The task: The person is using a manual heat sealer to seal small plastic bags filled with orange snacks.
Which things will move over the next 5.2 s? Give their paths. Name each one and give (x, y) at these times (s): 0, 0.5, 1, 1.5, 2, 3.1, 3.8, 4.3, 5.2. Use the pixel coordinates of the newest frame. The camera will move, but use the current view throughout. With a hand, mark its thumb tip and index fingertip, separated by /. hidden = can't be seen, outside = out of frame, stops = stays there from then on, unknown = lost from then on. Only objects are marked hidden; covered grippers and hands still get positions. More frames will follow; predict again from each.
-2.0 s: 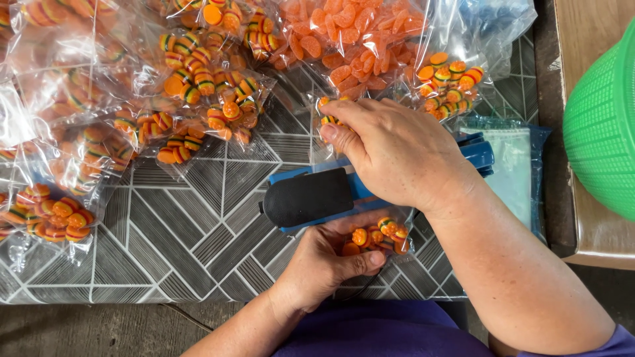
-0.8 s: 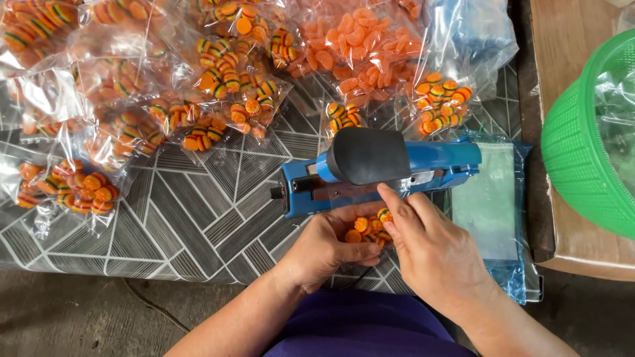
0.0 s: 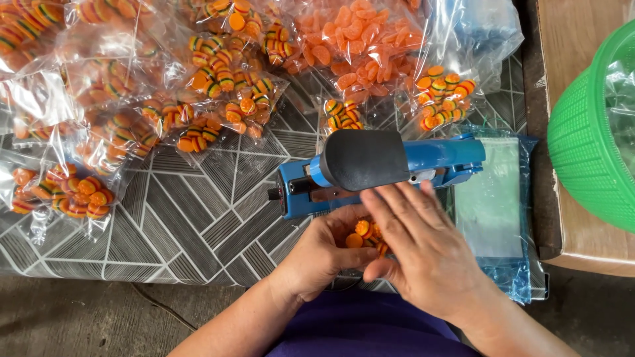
clear bag of striped orange gummies: (364, 232) (364, 233) (364, 234) (369, 232) (373, 228) (364, 233) (382, 234) (378, 235) (378, 237)
left hand: (379, 256)/(387, 211) (375, 263)/(381, 232) (380, 264)/(388, 217) (380, 265)/(388, 210) (379, 263)/(385, 210) (381, 265)/(386, 218) (386, 250)/(371, 192) (373, 245)/(369, 212) (350, 215)/(354, 191)
right hand: (362, 273)/(370, 194) (338, 309)/(332, 193) (357, 285)/(364, 191) (408, 214)/(379, 187) (419, 220)/(401, 183) (389, 217)/(379, 206) (427, 223)/(405, 185) (423, 213)/(424, 196) (401, 237)/(390, 231)

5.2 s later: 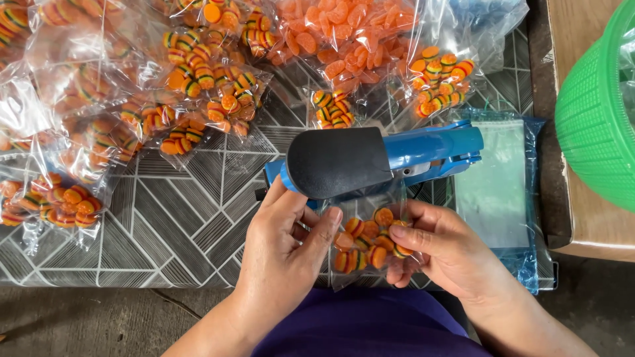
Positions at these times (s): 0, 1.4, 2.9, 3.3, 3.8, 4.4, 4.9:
clear bag of striped orange gummies: (369, 234) (378, 237) (381, 235) (361, 233) (350, 229) (88, 22) (157, 31)
left hand: (336, 214)/(340, 188) (347, 218)/(356, 207) (352, 209)/(288, 240) (343, 221)/(338, 215) (334, 274)/(331, 268) outside (171, 75)/(123, 14)
right hand: (395, 231)/(385, 225) (402, 233)/(397, 231) (404, 237)/(388, 227) (365, 257)/(350, 228) (385, 256)/(381, 242) (506, 30)/(522, 3) (466, 20)/(471, 25)

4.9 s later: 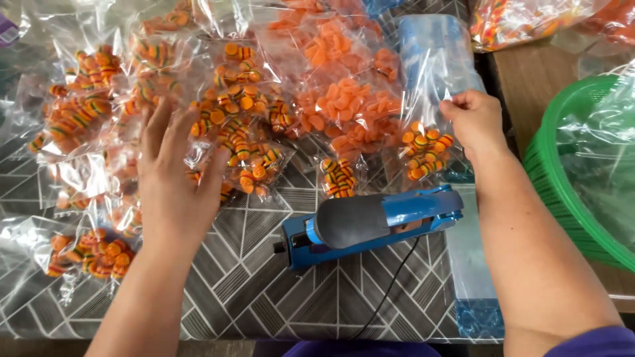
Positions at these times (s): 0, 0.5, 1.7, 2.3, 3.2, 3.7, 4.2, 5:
clear bag of striped orange gummies: (428, 137) (518, 279) (383, 291) (367, 299) (349, 302) (363, 284) (346, 276) (348, 265)
left hand: (222, 148)/(196, 109) outside/(415, 232) (358, 290)/(391, 271) (378, 309)/(394, 298) (301, 263)/(368, 259) (368, 297)/(374, 275) (368, 285)/(371, 293) (367, 279)/(376, 253)
right hand: (442, 103)/(446, 106) (568, 241)/(586, 219) (426, 255)/(421, 245) (378, 276)/(390, 265) (357, 348)/(327, 280) (350, 267)/(349, 233) (336, 285)/(312, 242) (372, 314)/(359, 286)

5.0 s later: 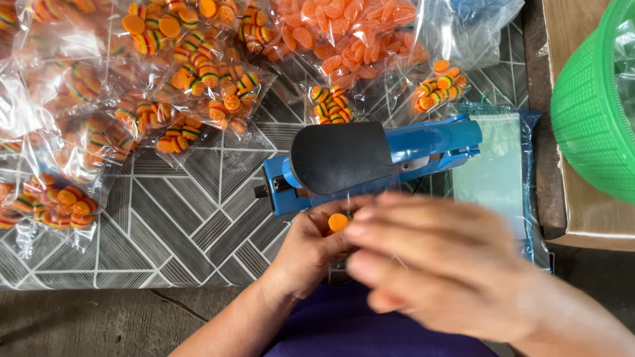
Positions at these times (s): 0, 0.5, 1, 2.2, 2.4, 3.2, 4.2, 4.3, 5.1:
clear bag of striped orange gummies: (342, 219) (364, 219) stops
right hand: (371, 285)/(356, 250) (384, 73)/(348, 70) (344, 99)/(331, 83) (341, 100)/(332, 85) (338, 100)/(331, 86) (333, 101)/(333, 91) (338, 105)/(341, 113) (338, 105)/(341, 105) (453, 93)/(439, 65)

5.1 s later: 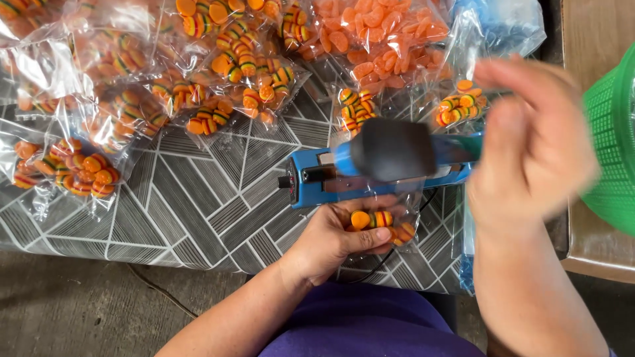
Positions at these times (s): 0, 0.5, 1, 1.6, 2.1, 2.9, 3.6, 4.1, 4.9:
clear bag of striped orange gummies: (381, 218) (371, 221) (361, 222) (382, 223) (379, 226) (364, 226) (375, 226) (378, 227) (386, 231)
left hand: (389, 235)/(397, 202) (386, 243)/(393, 205) (387, 248)/(387, 223) (388, 244)/(395, 204) (390, 246)/(397, 210) (390, 252)/(391, 220) (393, 255)/(401, 212) stops
right hand: (501, 103)/(486, 77) (401, 217)/(380, 185) (387, 224)/(355, 179) (451, 197)/(444, 173) (422, 213)/(405, 197) (388, 227)/(350, 181) (408, 230)/(398, 211) (415, 225)/(405, 212) (439, 192)/(449, 213)

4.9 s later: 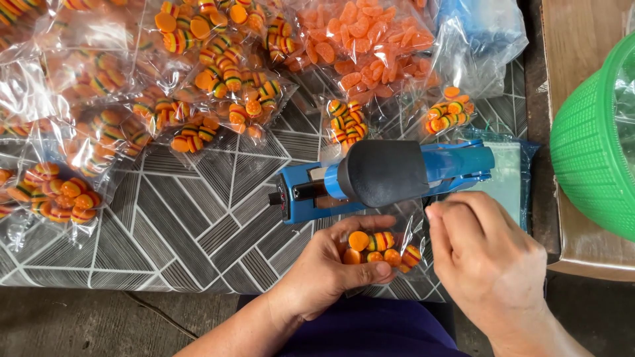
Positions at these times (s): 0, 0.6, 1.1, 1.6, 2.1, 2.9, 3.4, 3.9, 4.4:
clear bag of striped orange gummies: (380, 243) (382, 243) (384, 246) (385, 246) (386, 246) (384, 249) (384, 252) (384, 255) (367, 264)
left hand: (388, 273)/(393, 223) (390, 273)/(394, 224) (389, 269)/(391, 226) (385, 274)/(375, 250) (381, 248)/(381, 219) (374, 245)/(373, 199) (371, 235)/(364, 231) (375, 238)/(379, 236) (357, 234)/(356, 231)
right hand: (431, 203)/(442, 223) (449, 226)/(428, 190) (441, 227)/(422, 189) (367, 243)/(335, 206) (405, 228)/(384, 225) (403, 227)/(394, 228) (404, 228)/(394, 231) (400, 229)/(387, 233) (381, 255)/(369, 255)

